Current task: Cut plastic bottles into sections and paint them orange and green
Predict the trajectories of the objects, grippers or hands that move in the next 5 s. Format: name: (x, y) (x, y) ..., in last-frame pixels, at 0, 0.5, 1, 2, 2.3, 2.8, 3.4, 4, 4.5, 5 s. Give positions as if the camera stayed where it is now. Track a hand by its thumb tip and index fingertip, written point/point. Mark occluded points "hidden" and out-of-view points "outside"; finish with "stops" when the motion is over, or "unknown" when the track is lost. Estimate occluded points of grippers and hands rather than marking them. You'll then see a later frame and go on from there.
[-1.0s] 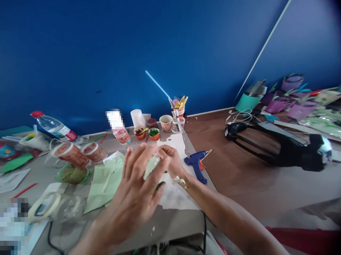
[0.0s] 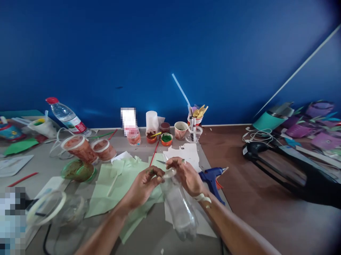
clear cut plastic bottle: (179, 205) (168, 216) (172, 202) (172, 210) (162, 213) (163, 219) (163, 215) (167, 212) (169, 212) (167, 210)
left hand: (164, 176)/(162, 179) (158, 178)/(156, 182) (156, 174)/(154, 178) (156, 175)/(155, 178) (152, 169)/(151, 171) (157, 173)/(157, 176) (157, 172)/(157, 177) (160, 175)/(161, 180) (159, 177)/(160, 181) (157, 174)/(157, 180)
right hand: (183, 161)/(169, 166) (172, 179)/(166, 183) (173, 168)/(171, 167) (173, 175)/(170, 177) (182, 164)/(183, 168) (177, 165)/(172, 166) (167, 174)/(163, 176) (170, 174)/(166, 179) (171, 175)/(166, 176) (166, 175)/(172, 178)

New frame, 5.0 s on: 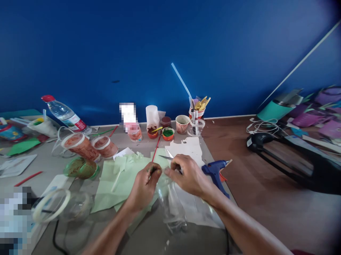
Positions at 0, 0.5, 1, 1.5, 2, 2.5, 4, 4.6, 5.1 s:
clear cut plastic bottle: (172, 204) (169, 218) (166, 199) (166, 212) (158, 216) (158, 216) (163, 202) (164, 206) (165, 207)
left hand: (160, 169)/(160, 175) (161, 172)/(162, 178) (151, 161)/(151, 164) (159, 166)/(158, 174) (164, 175)/(163, 184) (161, 172)/(159, 180) (148, 161)/(149, 165) (152, 166)/(154, 168) (153, 167)/(155, 171)
right hand: (168, 169)/(175, 172) (174, 171)/(182, 177) (204, 139)/(208, 153) (168, 173)/(175, 176) (172, 181)/(177, 183) (169, 177)/(172, 186) (180, 151)/(177, 162) (174, 157)/(172, 159) (177, 157)/(185, 167)

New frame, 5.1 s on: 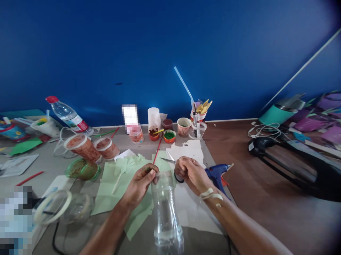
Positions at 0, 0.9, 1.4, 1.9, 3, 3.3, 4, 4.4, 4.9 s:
clear cut plastic bottle: (166, 212) (165, 214) (164, 215) (165, 213) (164, 214) (165, 215) (162, 224) (172, 223) (179, 221)
right hand: (179, 160)/(187, 171) (174, 169)/(173, 167) (171, 165)/(171, 167) (177, 158)/(182, 172) (173, 164)/(170, 165) (176, 160)/(172, 166) (169, 172)/(169, 178) (171, 168)/(174, 178) (171, 167)/(174, 176)

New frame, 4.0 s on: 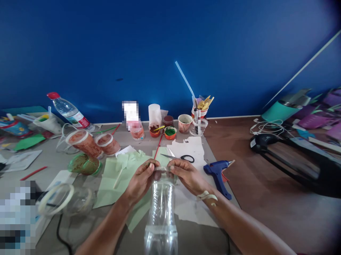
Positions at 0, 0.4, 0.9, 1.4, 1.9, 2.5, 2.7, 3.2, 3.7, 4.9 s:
clear cut plastic bottle: (162, 216) (172, 215) (178, 214) (181, 215) (180, 216) (175, 206) (174, 206) (176, 209) (176, 212) (175, 216)
left hand: (155, 163)/(159, 167) (156, 166)/(160, 172) (154, 165)/(162, 171) (157, 168)/(164, 173) (163, 173)/(164, 183) (160, 165)/(161, 176) (161, 165)/(161, 176) (161, 166)/(159, 176) (162, 168)/(161, 177) (163, 170)/(160, 181)

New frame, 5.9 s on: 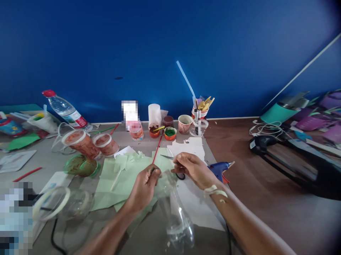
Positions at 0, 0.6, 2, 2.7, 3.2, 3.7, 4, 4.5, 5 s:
clear cut plastic bottle: (174, 212) (166, 220) (158, 208) (163, 219) (152, 222) (152, 214) (157, 208) (163, 198) (163, 198)
masking tape strip: hidden hidden (204, 146) (168, 170) (166, 173) (158, 167) (156, 164) (152, 160) (151, 167)
left hand: (158, 168)/(155, 180) (162, 173)/(159, 185) (140, 156)/(142, 168) (160, 173)/(162, 176) (163, 171)/(162, 179) (154, 166)/(156, 173) unknown
right hand: (176, 156)/(175, 165) (169, 180)/(175, 188) (214, 143)/(220, 153) (179, 164)/(171, 158) (172, 168)/(170, 160) (195, 154)/(186, 153) (192, 154)/(183, 154) (189, 155)/(182, 155) (187, 156)/(181, 156)

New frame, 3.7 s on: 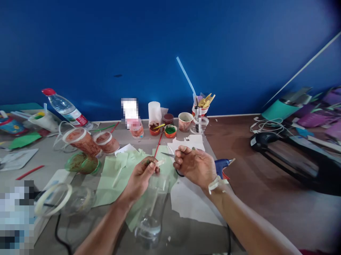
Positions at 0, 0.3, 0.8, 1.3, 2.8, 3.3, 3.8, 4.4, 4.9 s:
clear cut plastic bottle: (153, 209) (157, 203) (163, 193) stops
masking tape strip: (159, 164) (157, 161) (153, 156) (152, 164) hidden hidden hidden (154, 215) (149, 167)
right hand: (195, 150)/(186, 149) (192, 151)/(184, 151) (189, 152)/(182, 152) (187, 153)/(181, 153) unknown

